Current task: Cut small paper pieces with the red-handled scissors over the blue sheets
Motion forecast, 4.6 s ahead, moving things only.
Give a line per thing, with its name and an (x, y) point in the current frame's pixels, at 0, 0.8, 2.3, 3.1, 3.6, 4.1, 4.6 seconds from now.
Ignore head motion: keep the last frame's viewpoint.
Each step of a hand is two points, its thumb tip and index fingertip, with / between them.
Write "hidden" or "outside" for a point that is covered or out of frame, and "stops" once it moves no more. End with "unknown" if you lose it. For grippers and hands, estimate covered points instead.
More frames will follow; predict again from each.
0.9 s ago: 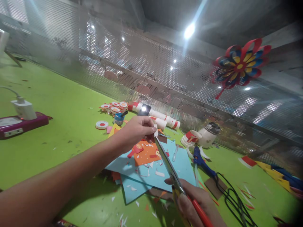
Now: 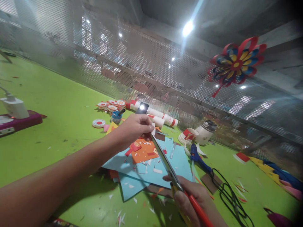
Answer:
large red-handled scissors: (177, 182) (171, 184) (188, 166) (190, 163) (188, 164) (188, 165) (192, 158)
small white paper piece: (153, 129) (150, 124) hidden (158, 171) stops
left hand: (155, 129)/(152, 130) (154, 123)/(149, 126) (165, 174)/(159, 176) (142, 141)/(143, 144) (149, 155)/(146, 157) (149, 156)/(149, 158) (148, 157)/(155, 159)
right hand: (174, 190)/(163, 182) (164, 190)/(161, 190) (183, 168)/(183, 173) (184, 166)/(184, 171) (182, 168)/(181, 171) (181, 165)/(180, 166) (188, 161)/(181, 155)

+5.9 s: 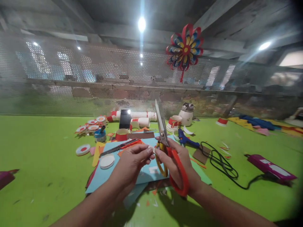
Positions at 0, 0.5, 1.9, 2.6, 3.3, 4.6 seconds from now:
large red-handled scissors: (166, 145) (163, 157) (162, 169) stops
small white paper piece: (152, 151) (132, 133) stops
left hand: (155, 150)/(154, 151) (132, 130)/(131, 132) (134, 131)/(131, 137) (134, 131)/(131, 137) (134, 131)/(131, 136) (133, 131)/(134, 136)
right hand: (156, 149)/(154, 140) (160, 161)/(159, 165) (160, 180)/(152, 170) (161, 180)/(154, 168) (161, 181)/(155, 169) (160, 180)/(153, 175)

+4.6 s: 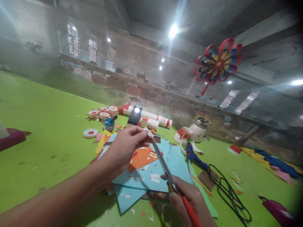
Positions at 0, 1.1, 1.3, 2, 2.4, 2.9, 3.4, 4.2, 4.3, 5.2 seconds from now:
left hand: (151, 131)/(150, 136) (150, 135)/(146, 138) (150, 135)/(146, 138) (151, 135)/(147, 139) (150, 134)/(146, 138) stops
right hand: (170, 194)/(159, 185) (178, 202)/(165, 185) (177, 200)/(166, 185) (174, 201)/(163, 187) (172, 200)/(162, 184) (174, 206)/(161, 185) (172, 204)/(164, 180) (172, 200)/(162, 183) (172, 199)/(162, 184) (170, 196)/(161, 187)

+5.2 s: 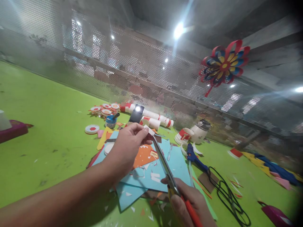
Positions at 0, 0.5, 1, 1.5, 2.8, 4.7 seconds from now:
right hand: (172, 196)/(162, 187) (173, 202)/(166, 181) (175, 199)/(163, 182) (175, 202)/(162, 184) (182, 205)/(164, 186) unknown

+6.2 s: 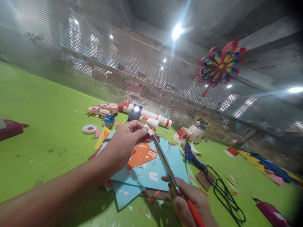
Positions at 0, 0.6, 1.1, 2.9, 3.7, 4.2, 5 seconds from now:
small white paper piece: (149, 130) (149, 130) (149, 130) (147, 134) (147, 135) stops
left hand: (153, 128)/(150, 133) (152, 128)/(149, 133) (152, 129)/(148, 133) (150, 133)/(146, 134) (150, 134)/(145, 137) (150, 136)/(147, 139) (150, 137)/(146, 139)
right hand: (174, 200)/(162, 181) (175, 198)/(161, 182) (174, 198)/(161, 181) (182, 204)/(165, 187) (180, 209)/(163, 187) (181, 209)/(163, 191) (175, 203)/(162, 195)

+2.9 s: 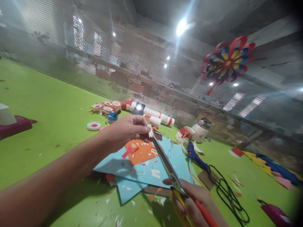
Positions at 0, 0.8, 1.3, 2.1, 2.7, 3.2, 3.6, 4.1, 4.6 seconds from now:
small white paper piece: (150, 131) (150, 132) (150, 134) (150, 135) (149, 128) (154, 128) (156, 130) stops
left hand: (153, 130)/(149, 132) (153, 131)/(148, 134) (154, 133)/(150, 136) (153, 134)/(149, 136) (153, 126)/(148, 129) (157, 126)/(154, 131) (159, 127)/(156, 132) stops
right hand: (185, 201)/(167, 184) (182, 206)/(166, 184) (183, 206)/(165, 188) (178, 200)/(164, 192) (180, 200)/(166, 185) (179, 195)/(166, 178) (180, 195)/(163, 181) (180, 199)/(165, 178) (179, 198)/(164, 177)

